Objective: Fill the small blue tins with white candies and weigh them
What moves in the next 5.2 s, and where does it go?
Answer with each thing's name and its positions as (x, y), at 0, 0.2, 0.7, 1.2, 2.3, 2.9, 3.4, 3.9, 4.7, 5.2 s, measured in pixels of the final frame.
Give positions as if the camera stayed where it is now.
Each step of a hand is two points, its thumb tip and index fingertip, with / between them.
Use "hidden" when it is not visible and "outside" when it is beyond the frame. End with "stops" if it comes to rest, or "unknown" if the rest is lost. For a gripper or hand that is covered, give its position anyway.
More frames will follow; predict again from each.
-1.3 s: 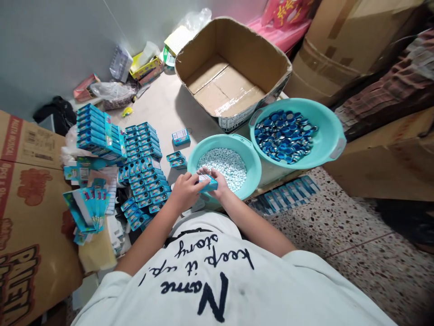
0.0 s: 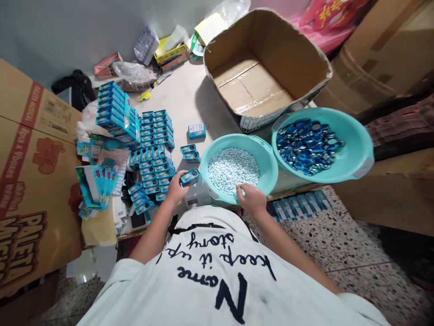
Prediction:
small blue candy tin: (190, 177) (192, 178) (188, 179) (189, 179) (191, 176) (210, 182) (201, 183) (205, 179) (187, 181) (187, 181)
left hand: (188, 184)/(187, 173) (189, 185)/(190, 176) (181, 190)/(177, 179) (173, 196)/(175, 194) (185, 181)/(188, 173) (199, 186)/(210, 180) (192, 186)/(200, 179) (196, 183)/(205, 176) (184, 190)/(181, 172) (181, 189)/(181, 177)
right hand: (237, 186)/(236, 190) (238, 186)/(236, 186) (234, 187)/(234, 183) (231, 187)/(233, 187) (231, 177)/(229, 180) (222, 168)/(208, 169) (232, 170)/(215, 171) (223, 169)/(216, 167) (224, 182)/(223, 183) (222, 182)/(222, 183)

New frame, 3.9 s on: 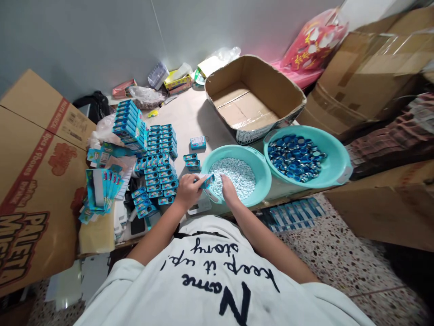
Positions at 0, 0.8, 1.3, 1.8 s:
small blue candy tin: (207, 181) (189, 186) stops
left hand: (199, 185)/(207, 178) (186, 194)/(184, 177) (184, 193)/(185, 182) (187, 189)/(189, 176)
right hand: (223, 173)/(216, 173) (223, 186)/(223, 188) stops

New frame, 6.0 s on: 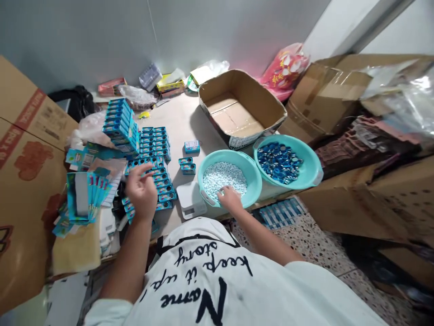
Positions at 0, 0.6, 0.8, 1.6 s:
small blue candy tin: (189, 168) (191, 168) (191, 170) (191, 194)

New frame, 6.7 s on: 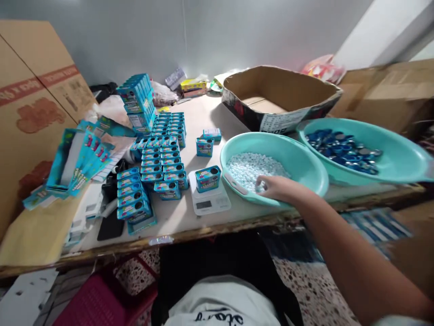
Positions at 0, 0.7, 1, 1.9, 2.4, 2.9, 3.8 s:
right hand: (258, 193)/(257, 188) (260, 190)/(259, 188) (246, 169)/(246, 169) (244, 181)/(232, 168) (239, 177)/(235, 175) (224, 164)/(224, 163) (214, 171)/(211, 174)

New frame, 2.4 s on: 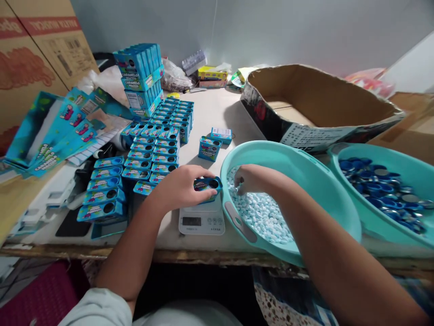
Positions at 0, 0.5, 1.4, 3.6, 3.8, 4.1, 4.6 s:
left hand: (215, 189)/(216, 180) (211, 168)/(207, 185) stops
right hand: (240, 193)/(235, 189) (226, 177)/(226, 174) (209, 183)/(205, 185) (235, 186)/(231, 186) (236, 176)/(235, 179) (218, 171)/(222, 173) (209, 180)/(212, 180)

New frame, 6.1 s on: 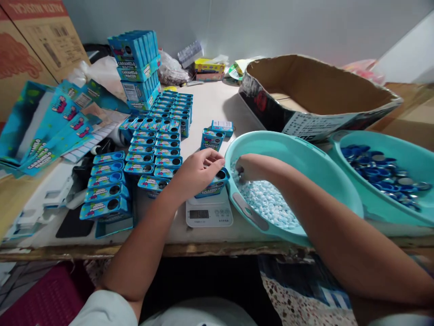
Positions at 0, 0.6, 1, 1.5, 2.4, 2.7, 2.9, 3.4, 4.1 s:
left hand: (224, 160)/(224, 163) (223, 160)/(218, 175) (224, 161)/(215, 175) (217, 161)/(221, 172) (213, 163)/(220, 170) (212, 164)/(219, 171) (212, 164)/(220, 170) (213, 164)/(222, 169) (213, 164)/(222, 168)
right hand: (242, 179)/(241, 180) (233, 159)/(234, 165) (234, 159)/(234, 164) (228, 149)/(224, 152) (215, 163)/(209, 167) (215, 163)/(209, 168) (215, 164)/(209, 169) (215, 165)/(209, 170) (219, 155)/(211, 160)

